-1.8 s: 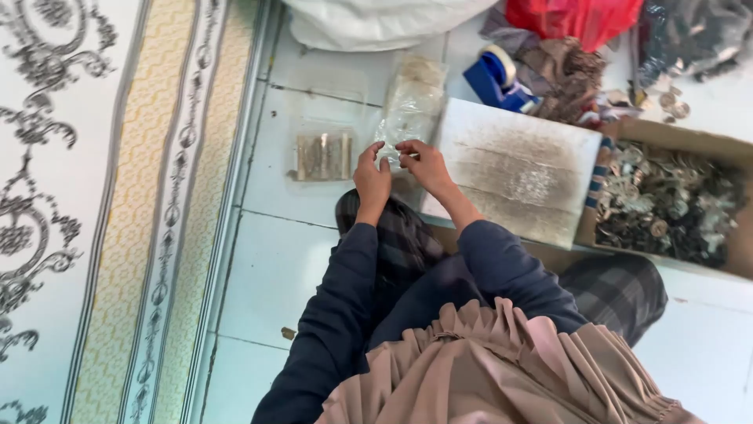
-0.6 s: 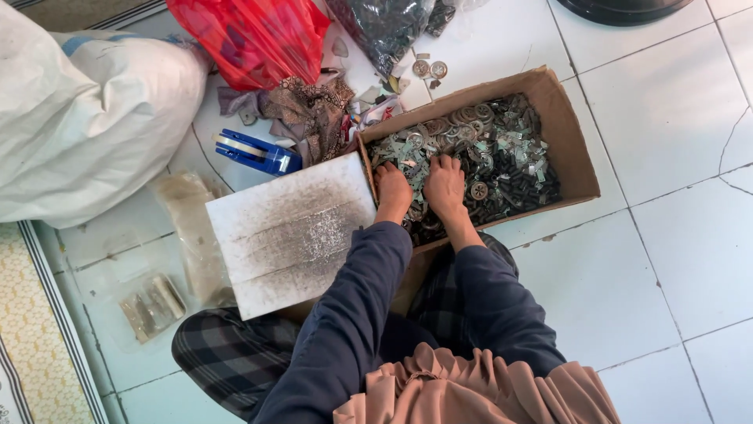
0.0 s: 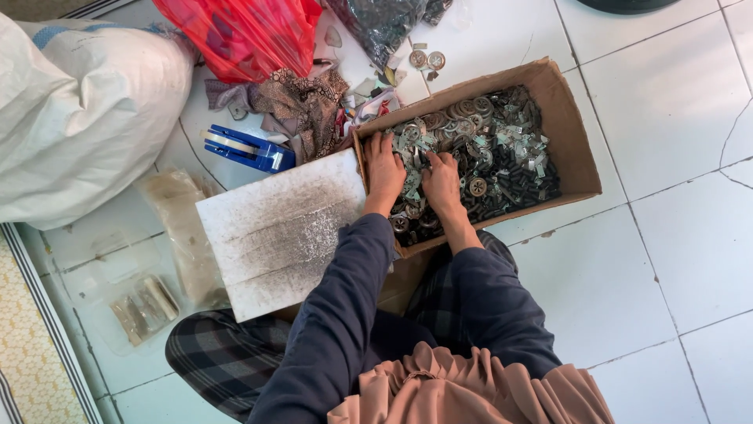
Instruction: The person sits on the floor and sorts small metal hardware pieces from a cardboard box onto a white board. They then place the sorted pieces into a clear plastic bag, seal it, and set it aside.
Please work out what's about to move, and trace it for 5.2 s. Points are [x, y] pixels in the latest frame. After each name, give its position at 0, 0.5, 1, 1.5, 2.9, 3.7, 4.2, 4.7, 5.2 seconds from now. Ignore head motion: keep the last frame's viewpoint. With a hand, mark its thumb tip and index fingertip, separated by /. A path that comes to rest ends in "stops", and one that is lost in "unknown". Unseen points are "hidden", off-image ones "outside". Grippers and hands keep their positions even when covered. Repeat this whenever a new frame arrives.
curved silver metal piece: hidden hidden hidden hidden [415, 166] [291, 227] [293, 234] stops
left hand: [394, 155]/[391, 135] [411, 170]/[399, 146] [411, 167]/[405, 144] [394, 174]/[394, 150] [407, 183]/[409, 175] [291, 258]/[285, 247] [398, 188]/[400, 178] [397, 169]/[391, 163] [408, 173]/[410, 172]
right hand: [426, 169]/[429, 152] [417, 170]/[427, 143] [419, 168]/[418, 146] [445, 160]/[439, 151] [423, 175]/[419, 163] [290, 221]/[282, 209] [403, 149]/[398, 140] [407, 156]/[408, 154] [416, 170]/[415, 162]

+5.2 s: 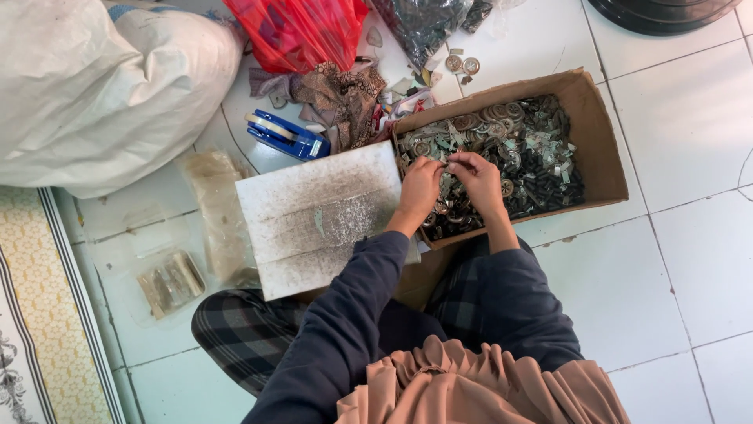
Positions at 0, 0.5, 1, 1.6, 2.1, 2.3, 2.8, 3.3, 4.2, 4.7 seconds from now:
curved silver metal piece: [445, 164] [336, 222] [322, 221] [331, 212] stops
curved silver metal piece: hidden hidden hidden hidden hidden hidden hidden [444, 149] [443, 165] [338, 206]
left hand: [441, 167]/[442, 167] [322, 239]/[319, 226] [328, 245]/[323, 235] [451, 195]/[452, 184] [440, 187]/[435, 178] [440, 183]/[437, 180] [443, 183]/[440, 185] [439, 157]/[439, 153] [428, 168]/[426, 161] [332, 242]/[333, 227]
right hand: [451, 165]/[450, 157] [343, 213]/[337, 201] [328, 210]/[323, 195] [452, 146]/[450, 136] [437, 144]/[436, 139] [439, 147]/[438, 129] [448, 148]/[449, 149] [443, 167]/[445, 165] [450, 163]/[450, 158] [344, 192]/[337, 188]

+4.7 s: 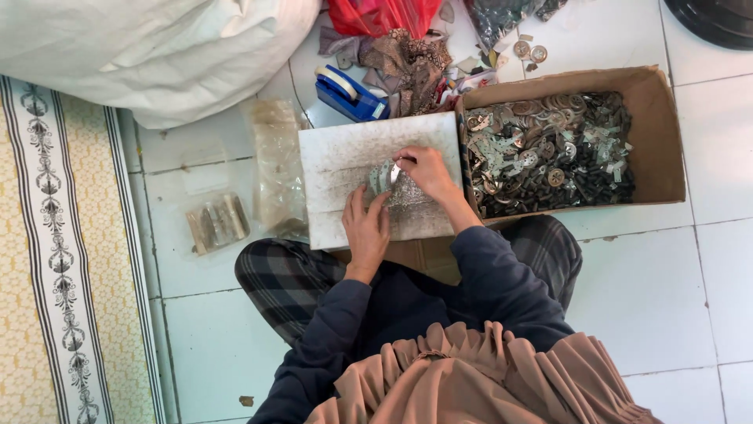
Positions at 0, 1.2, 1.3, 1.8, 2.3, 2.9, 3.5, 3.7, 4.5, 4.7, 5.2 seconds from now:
curved silver metal piece: hidden hidden hidden hidden [504, 144] [407, 179] [403, 171] stops
left hand: [384, 207]/[387, 192] [487, 163]/[488, 163] [481, 165]/[481, 167] [475, 170]/[473, 167] [488, 163]/[496, 155] [386, 209]/[396, 190] [404, 192]/[413, 179] [460, 171]/[472, 162] [475, 169]/[470, 167] [472, 170]/[469, 170] [481, 166]/[483, 167]
right hand: [398, 162]/[392, 157] [520, 144]/[515, 137] [511, 151]/[512, 147] [502, 160]/[503, 156] [503, 160]/[503, 156] [414, 190]/[414, 182] [428, 181]/[426, 174] [493, 155]/[490, 149] [489, 159]/[495, 150] [483, 169]/[490, 158] [511, 145]/[510, 142]

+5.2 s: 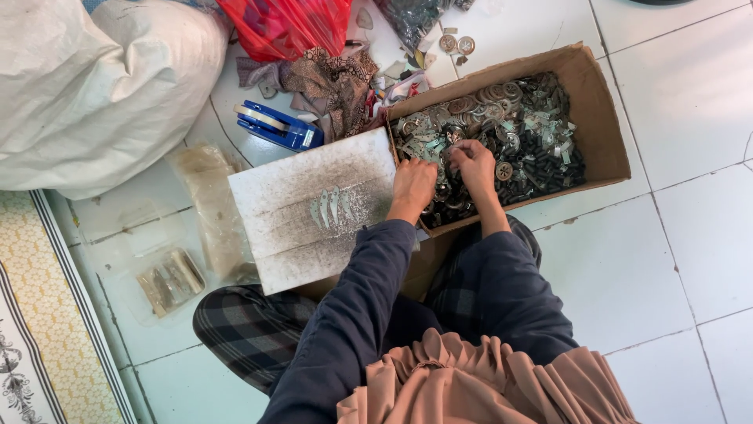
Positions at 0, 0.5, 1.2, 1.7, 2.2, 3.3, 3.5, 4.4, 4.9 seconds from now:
curved silver metal piece: [451, 150] [451, 150] [350, 197] stops
left hand: [429, 175]/[432, 175] [431, 170]/[437, 166] [336, 238]/[340, 222] [351, 231]/[355, 216] [425, 168]/[423, 152] [426, 159]/[429, 150] [433, 143]/[423, 130] [429, 134]/[423, 130] [426, 133]/[429, 131]
right hand: [452, 150]/[452, 147] [455, 150]/[454, 145] [347, 203]/[345, 202] [358, 206]/[353, 202] [431, 163]/[435, 151] [465, 140]/[463, 128] [466, 142]/[465, 129] [444, 140]/[443, 135] [446, 149]/[447, 143]

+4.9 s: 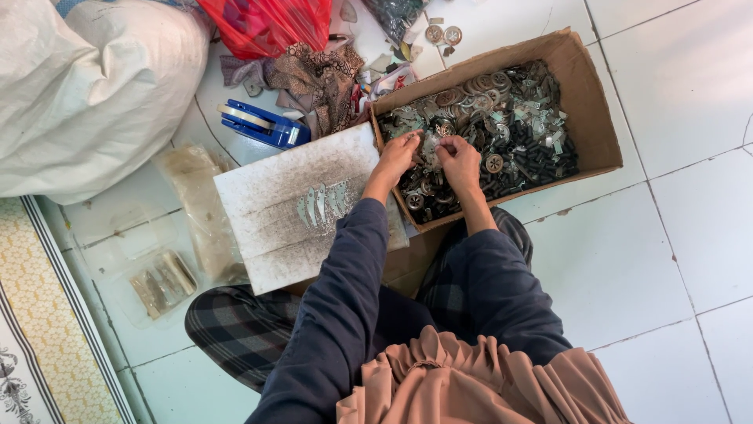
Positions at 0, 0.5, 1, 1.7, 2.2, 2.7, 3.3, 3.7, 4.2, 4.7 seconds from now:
curved silver metal piece: [431, 143] [417, 163] [320, 246] [321, 239] [314, 237] stops
curved silver metal piece: hidden hidden hidden hidden hidden hidden [406, 190] [335, 232] [326, 230] [322, 238]
curved silver metal piece: hidden hidden hidden hidden hidden hidden hidden [315, 225] [308, 243] [321, 238]
left hand: [417, 136]/[420, 133] [411, 157]/[411, 147] [306, 254]/[309, 241] [313, 247]/[318, 236] [413, 172]/[417, 160] [417, 164]/[418, 158] [407, 177]/[405, 172] [319, 229]/[320, 228] [313, 251]/[314, 247] [327, 250]/[313, 229]
right hand: [437, 150]/[438, 144] [418, 175]/[417, 166] [324, 257]/[321, 245] [329, 236]/[324, 227] [434, 157]/[441, 147] [430, 155]/[435, 154] [408, 189]/[409, 187] [341, 235]/[341, 228] [327, 235]/[331, 225] [328, 239]/[327, 232]

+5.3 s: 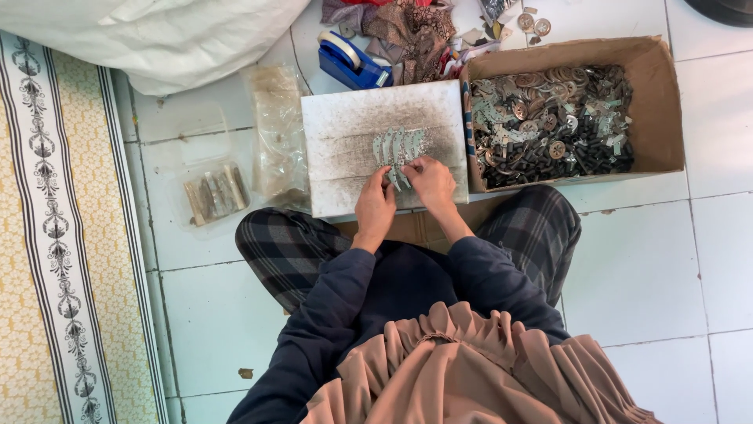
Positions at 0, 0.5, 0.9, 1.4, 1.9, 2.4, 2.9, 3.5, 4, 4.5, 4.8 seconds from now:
curved silver metal piece: hidden hidden hidden hidden [518, 126] [499, 133] [431, 178] [410, 167] [404, 171] stops
curved silver metal piece: hidden hidden hidden hidden hidden [486, 141] [411, 196] [393, 214] [413, 185] [412, 181] [408, 172]
left hand: [391, 185]/[388, 167] [469, 137]/[480, 130] [485, 143]/[494, 130] [477, 145]/[479, 147] [514, 123]/[513, 118] [484, 142]/[486, 133] [412, 202]/[414, 186] [393, 212]/[391, 197] [411, 195]/[407, 174] [405, 207]/[407, 188] [405, 206]/[404, 187]
right hand: [403, 169]/[409, 168] [496, 133]/[497, 127] [510, 142]/[510, 128] [516, 128]/[520, 125] [523, 122]/[523, 120] [499, 133]/[506, 127] [430, 182]/[428, 173] [410, 181]/[411, 157] [422, 183]/[424, 176] [412, 191]/[410, 185] [409, 191]/[405, 184]

